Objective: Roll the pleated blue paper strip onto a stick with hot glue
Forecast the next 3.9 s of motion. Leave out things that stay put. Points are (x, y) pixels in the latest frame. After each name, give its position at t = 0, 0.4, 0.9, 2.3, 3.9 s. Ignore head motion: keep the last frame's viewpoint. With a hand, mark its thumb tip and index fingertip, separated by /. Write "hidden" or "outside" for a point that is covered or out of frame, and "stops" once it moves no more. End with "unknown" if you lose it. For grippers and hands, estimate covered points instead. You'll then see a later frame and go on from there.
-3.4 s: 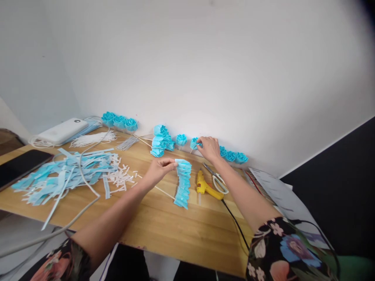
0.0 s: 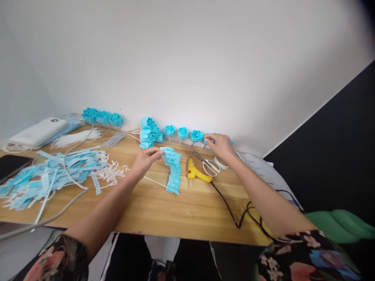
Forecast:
pleated blue paper strip: (174, 169) (173, 166) (173, 160) (169, 154) (175, 154)
yellow hot glue gun: (195, 172) (194, 171) (210, 170) (227, 179) (258, 162)
left hand: (165, 152)/(162, 157) (162, 151)/(158, 157) (161, 145)/(157, 150) (170, 119)/(169, 120) outside
right hand: (206, 140)/(203, 141) (200, 179)/(193, 165) (218, 177)/(213, 162) (225, 178)/(215, 177) (260, 158)/(248, 156)

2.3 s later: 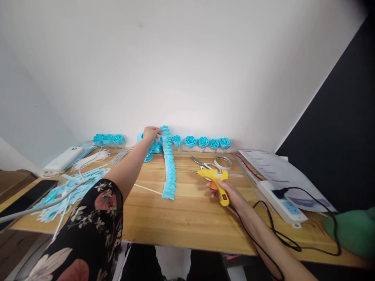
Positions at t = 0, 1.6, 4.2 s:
yellow hot glue gun: (216, 180) (243, 159) (196, 169)
white-handled scissors: (205, 165) (205, 165) (209, 192)
left hand: (161, 131)/(161, 131) outside unknown
right hand: (215, 179)/(208, 180) (247, 153)/(237, 154) (201, 169)/(198, 175)

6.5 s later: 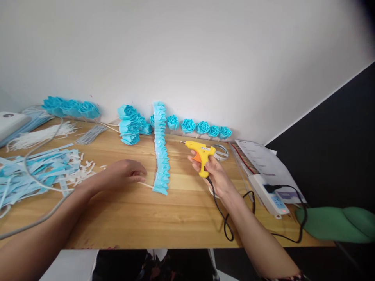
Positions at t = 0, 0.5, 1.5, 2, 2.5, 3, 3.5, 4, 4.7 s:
yellow hot glue gun: (202, 154) (202, 153) (200, 154) (198, 155) (191, 154) (194, 156) stops
left hand: (145, 177)/(144, 177) (145, 177)/(144, 177) (145, 177)/(144, 176) (146, 175)/(146, 175) (147, 174)/(147, 176) (147, 174)/(146, 176) (144, 167)/(146, 168) unknown
right hand: (203, 162)/(202, 151) (201, 163)/(199, 151) (198, 163)/(196, 154) (196, 163)/(193, 155) (191, 162)/(189, 157) stops

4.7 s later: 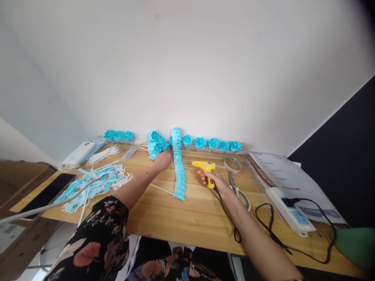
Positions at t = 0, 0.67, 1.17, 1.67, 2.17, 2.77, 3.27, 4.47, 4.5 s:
left hand: (168, 157)/(172, 153) (159, 152)/(165, 150) (145, 133)/(144, 131) (147, 131)/(148, 129) (150, 132)/(152, 131) (146, 134)/(146, 130) (160, 157)/(164, 156) (156, 135)/(155, 135) (156, 134)/(155, 134)

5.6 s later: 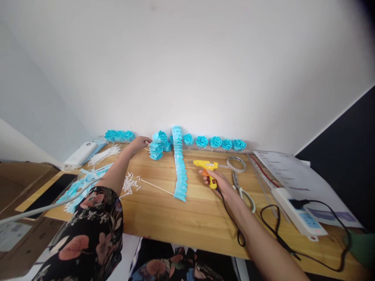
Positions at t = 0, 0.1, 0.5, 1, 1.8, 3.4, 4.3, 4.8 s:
blue paper rose on a stick: (160, 137) (160, 136) (151, 120) (157, 130) (156, 134) (154, 136) stops
left hand: (146, 144)/(152, 144) (147, 145)/(152, 144) (148, 135)/(150, 133) (147, 137)/(150, 138) (145, 138)/(148, 139) (138, 154)/(143, 149) (142, 159)/(148, 156) (146, 160)/(152, 158)
right hand: (206, 170)/(203, 171) (206, 170)/(202, 170) (206, 170)/(202, 171) (206, 171)/(203, 171) (206, 171)/(202, 172) (206, 171)/(202, 171) (203, 174)/(198, 176) (202, 175)/(198, 178)

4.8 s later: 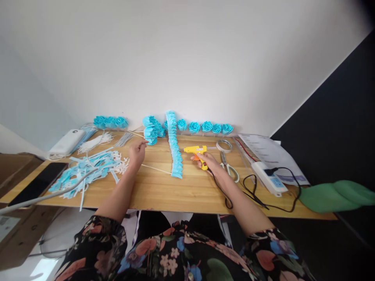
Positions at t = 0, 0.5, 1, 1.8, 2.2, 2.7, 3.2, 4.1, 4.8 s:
thin wooden stick: (156, 169) (156, 169) (156, 169) (156, 169) (165, 171) stops
yellow hot glue gun: (198, 153) (199, 153) (199, 153) (198, 165) stops
left hand: (143, 145)/(148, 143) (145, 146)/(151, 144) (149, 148)/(156, 147) (165, 161)/(164, 163) (162, 172)/(163, 167) (160, 171)/(164, 167) (159, 170)/(163, 167) (161, 169)/(158, 171) (160, 172)/(158, 173)
right hand: (197, 154)/(193, 158) (197, 153)/(193, 158) (197, 153)/(192, 158) (197, 168)/(194, 172) (195, 170)/(193, 175) stops

